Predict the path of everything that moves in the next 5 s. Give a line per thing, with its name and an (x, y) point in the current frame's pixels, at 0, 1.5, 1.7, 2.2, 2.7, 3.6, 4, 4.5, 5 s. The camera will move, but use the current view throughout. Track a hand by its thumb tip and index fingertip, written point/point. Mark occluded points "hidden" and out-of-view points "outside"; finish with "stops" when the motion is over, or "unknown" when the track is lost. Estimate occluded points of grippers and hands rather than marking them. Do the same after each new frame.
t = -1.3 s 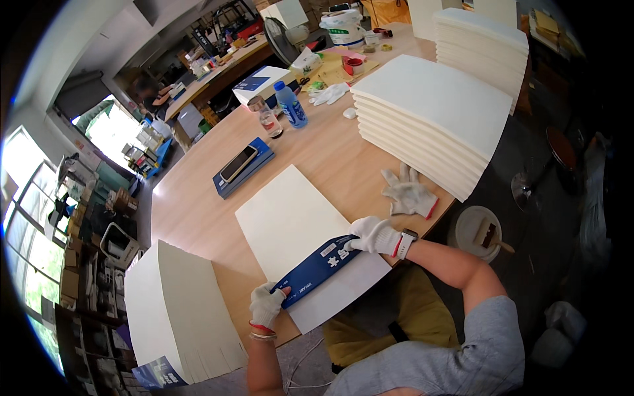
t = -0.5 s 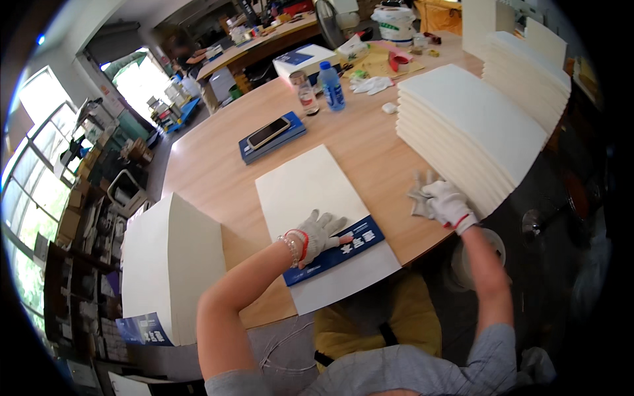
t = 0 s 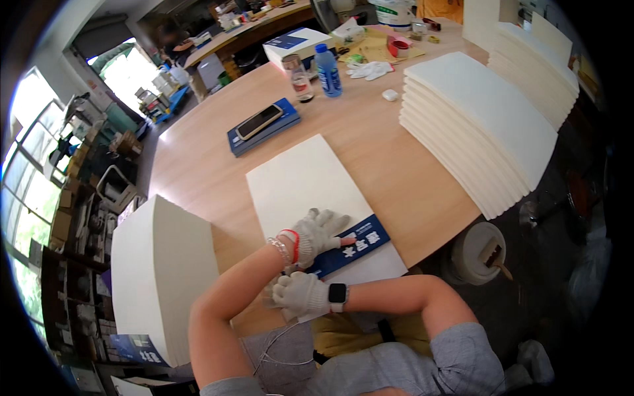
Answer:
white paper pad: (306, 198) (248, 217) (143, 263) (135, 281) (132, 285) (132, 286) (129, 288) (129, 270) (129, 270)
blue printed cover strip: (339, 250) (259, 287) (170, 329) (150, 326) (145, 329) (138, 341) (138, 338) (138, 338) hidden
white work glove with red cuff: (277, 295) (444, 205) stops
left hand: (303, 259)/(352, 243) (252, 309)/(244, 295) (163, 354)/(132, 340) (136, 339)/(128, 347) (241, 330)/(199, 339) (190, 360)/(158, 361) (124, 349)/(124, 334) (129, 335)/(124, 329) (242, 291)/(230, 279)
right hand: (287, 308)/(285, 299) (307, 191)/(299, 179) (205, 221)/(203, 207) (152, 260)/(165, 244) (162, 279)/(156, 277) (163, 279)/(155, 277) (164, 278)/(156, 277) (173, 285)/(148, 285) (472, 274)/(470, 267)

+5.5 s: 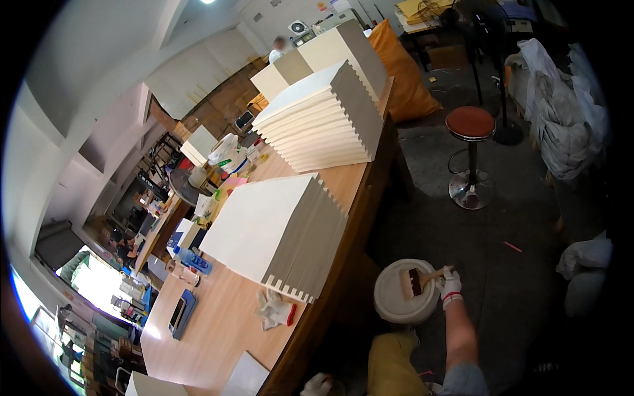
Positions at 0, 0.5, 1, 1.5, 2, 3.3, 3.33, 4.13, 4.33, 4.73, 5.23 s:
wooden-handled glue brush: (419, 281) (428, 278) (424, 281) (411, 288) (425, 299) (398, 264) (372, 253) (334, 233) (293, 295) (301, 298) (340, 272)
round white bucket lid: (406, 290) (407, 289) (368, 279) (355, 313) (355, 313) (406, 289) stops
left hand: (334, 380)/(333, 375) (406, 327)/(407, 319) (371, 313)/(369, 308) (362, 346)/(359, 343) (362, 345)/(359, 342) (384, 337)/(388, 327) (370, 341)/(375, 330) (256, 237)/(257, 229) (255, 239)/(256, 228) stops
right hand: (449, 267)/(450, 267) (447, 283)/(445, 279) (436, 284)/(436, 281) (425, 273)/(425, 279) (432, 272)/(434, 279) (418, 259)/(407, 253) (398, 257)/(394, 250) (342, 259)/(340, 254) (322, 307)/(318, 306) (330, 307)/(327, 304) (344, 309)/(345, 306)

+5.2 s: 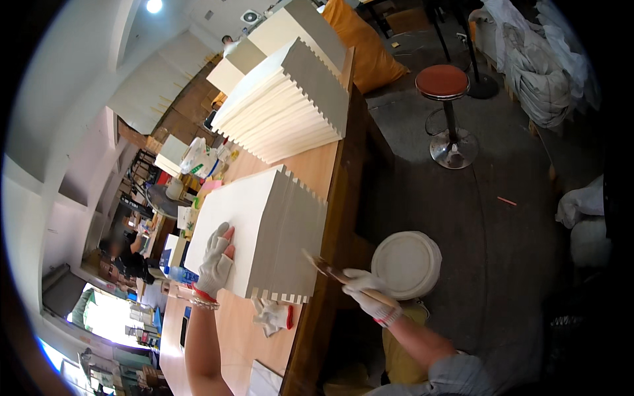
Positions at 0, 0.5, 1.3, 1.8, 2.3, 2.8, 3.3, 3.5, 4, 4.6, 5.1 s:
wooden-handled glue brush: (327, 268) (292, 324) (308, 193) (319, 171) (333, 146) (336, 159) (339, 208) (342, 210) (350, 192) (350, 214) (329, 264)
right hand: (341, 302)/(341, 299) (329, 333)/(324, 334) (332, 202)/(333, 200) (334, 193)/(336, 191) (341, 162)/(345, 163) (351, 176)/(352, 173) (357, 209)/(358, 208) (358, 210)/(357, 209) (362, 203)/(363, 202) (366, 220)/(368, 217) (351, 279)/(347, 275)

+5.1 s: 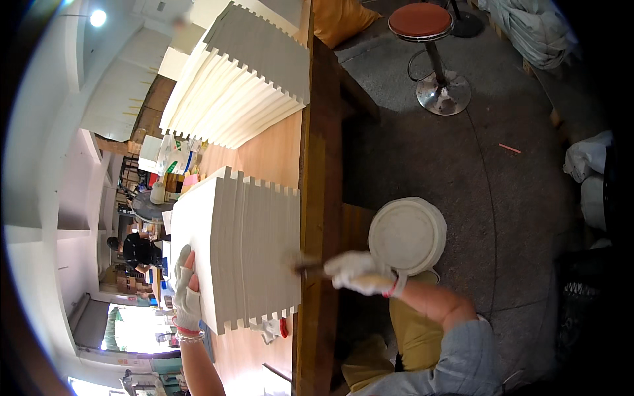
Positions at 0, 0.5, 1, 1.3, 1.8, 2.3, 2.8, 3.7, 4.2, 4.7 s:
wooden-handled glue brush: (312, 267) (312, 328) (280, 321) (268, 330) (258, 320) (257, 228) (294, 133) (323, 168) (368, 183) (408, 237)
left hand: (193, 275)/(196, 256) (194, 274)/(197, 254) (199, 269)/(196, 248) (201, 268)/(198, 248) (204, 265)/(201, 245) (205, 269)/(201, 249) (202, 272)/(198, 251) unknown
right hand: (341, 281)/(336, 277) (339, 338)/(337, 335) (317, 350)/(309, 350) (306, 365)/(297, 364) (294, 372)/(288, 366) (291, 226)/(290, 225) (313, 147)/(318, 141) (333, 172)/(337, 166) (383, 178)/(385, 169) (429, 208)/(426, 200)

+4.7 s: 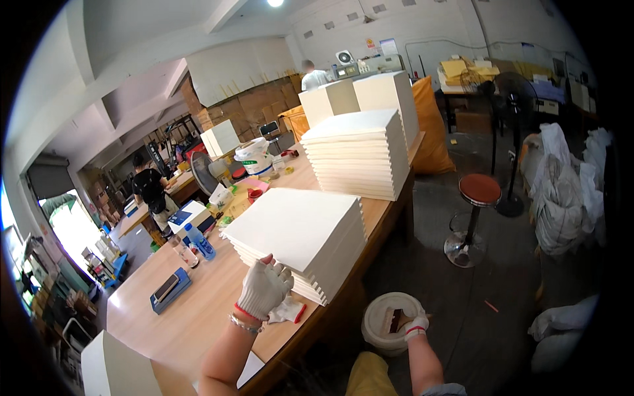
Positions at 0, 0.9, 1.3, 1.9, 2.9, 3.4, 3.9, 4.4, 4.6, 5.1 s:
white paper pad: (289, 224) (245, 280) (217, 338) (217, 339) (205, 340) (198, 335) stops
blue printed cover strip: (250, 368) (250, 368) (250, 368) (250, 368) (245, 380) (238, 373) stops
left hand: (267, 255)/(279, 257) (203, 317)/(210, 307) (194, 362)/(197, 357) (209, 390)/(198, 382) outside/(203, 389) (241, 387)/(229, 380) (257, 379)/(250, 376) (251, 373)/(250, 372) (248, 373)/(248, 373) (252, 384)/(241, 377)
right hand: (423, 307)/(422, 304) (297, 289)/(281, 298) (244, 325)/(249, 327) (243, 327)/(248, 326) (241, 330)/(246, 326) (236, 345)/(246, 343) stops

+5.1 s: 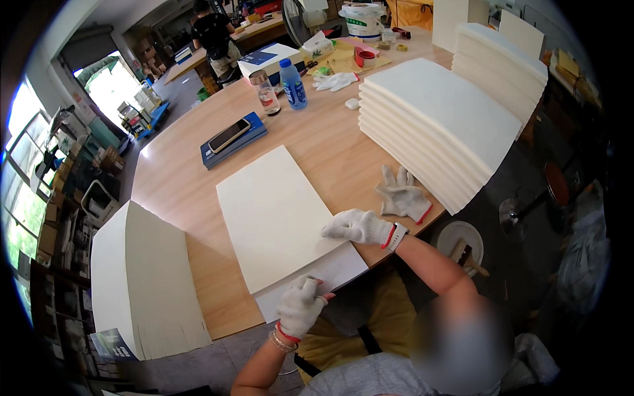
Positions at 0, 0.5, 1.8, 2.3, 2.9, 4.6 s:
white work glove with red cuff: (403, 196) (403, 196) (403, 196) (403, 196) (243, 299) (391, 224)
white paper pad: (276, 218) (276, 218) (276, 218) (276, 218) (276, 218) (92, 285)
blue printed cover strip: (311, 280) (311, 280) (291, 256) (297, 254) (303, 252) (114, 324)
left hand: (329, 293)/(319, 282) (334, 285)/(329, 281) (258, 270)/(250, 276) (273, 262)/(315, 236) (270, 266)/(318, 245) (104, 338)/(90, 342)
right hand: (327, 232)/(329, 233) (325, 231)/(328, 232) (324, 236)/(336, 230) (365, 197)/(369, 179) (259, 311)/(253, 301) (119, 241)/(125, 229)

